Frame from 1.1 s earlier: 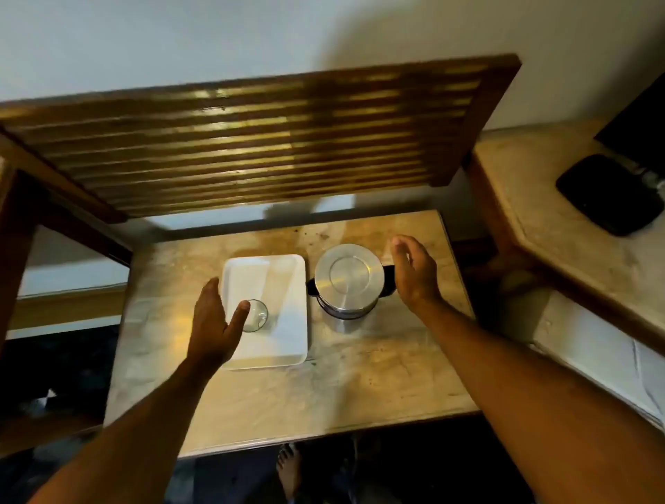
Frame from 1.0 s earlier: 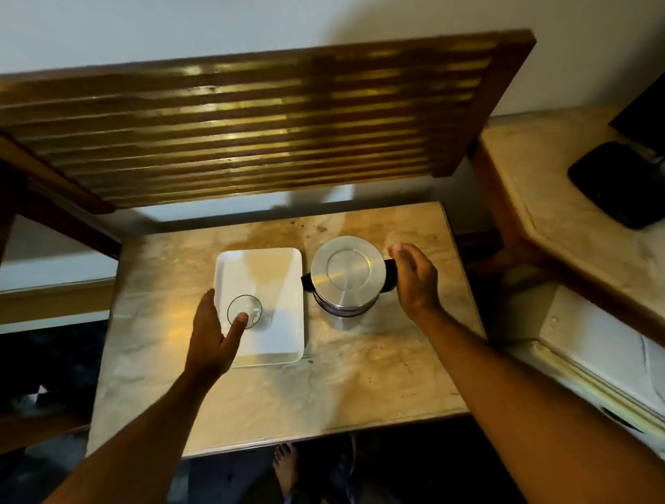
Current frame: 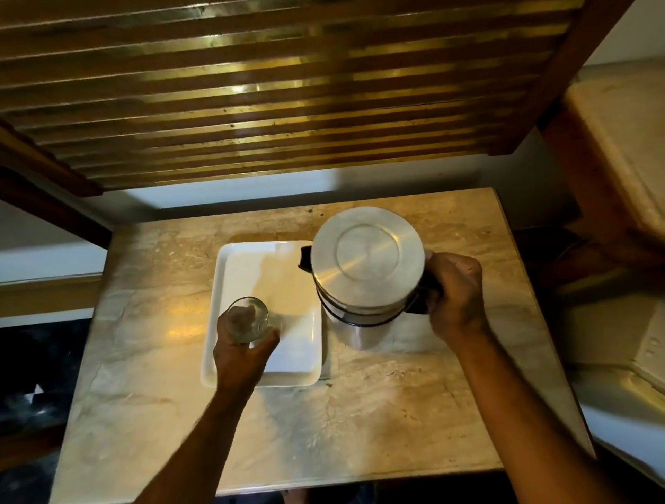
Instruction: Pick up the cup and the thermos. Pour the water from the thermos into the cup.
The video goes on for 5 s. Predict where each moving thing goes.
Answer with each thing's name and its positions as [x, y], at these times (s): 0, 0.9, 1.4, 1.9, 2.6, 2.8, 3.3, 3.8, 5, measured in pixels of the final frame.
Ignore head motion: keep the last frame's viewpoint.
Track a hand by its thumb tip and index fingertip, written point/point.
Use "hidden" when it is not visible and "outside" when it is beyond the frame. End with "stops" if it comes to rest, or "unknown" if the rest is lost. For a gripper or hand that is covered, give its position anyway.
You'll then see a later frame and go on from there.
clear drinking glass: [249, 323] outside hidden hidden hidden hidden hidden hidden hidden
left hand: [280, 334]/[249, 311] [124, 242]/[70, 171] unknown

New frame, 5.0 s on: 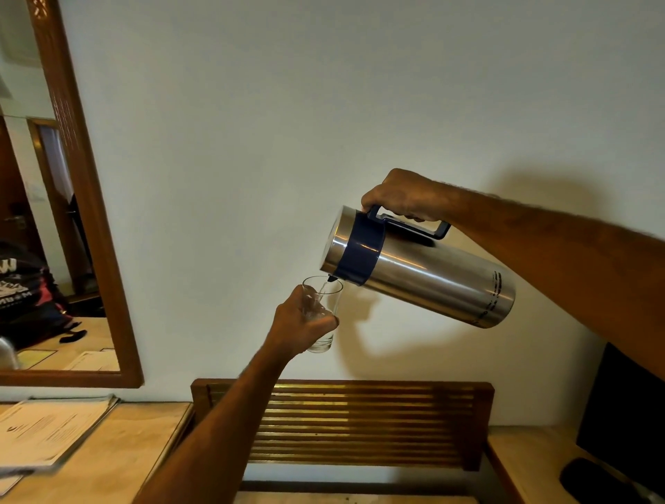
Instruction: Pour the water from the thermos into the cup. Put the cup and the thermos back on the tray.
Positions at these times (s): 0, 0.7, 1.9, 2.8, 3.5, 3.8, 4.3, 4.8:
clear drinking glass: [321, 314] [320, 315] [320, 313] [323, 384] outside outside outside outside
steel thermos with blue handle: [418, 268] [419, 262] [411, 276] [395, 398] outside outside outside outside
left hand: [336, 319]/[321, 302] [338, 319]/[321, 298] [337, 316]/[320, 295] [337, 399]/[323, 371] outside outside outside outside
right hand: [363, 209]/[370, 217] [360, 205]/[370, 211] [379, 210]/[388, 220] [428, 368]/[424, 370] outside outside outside outside

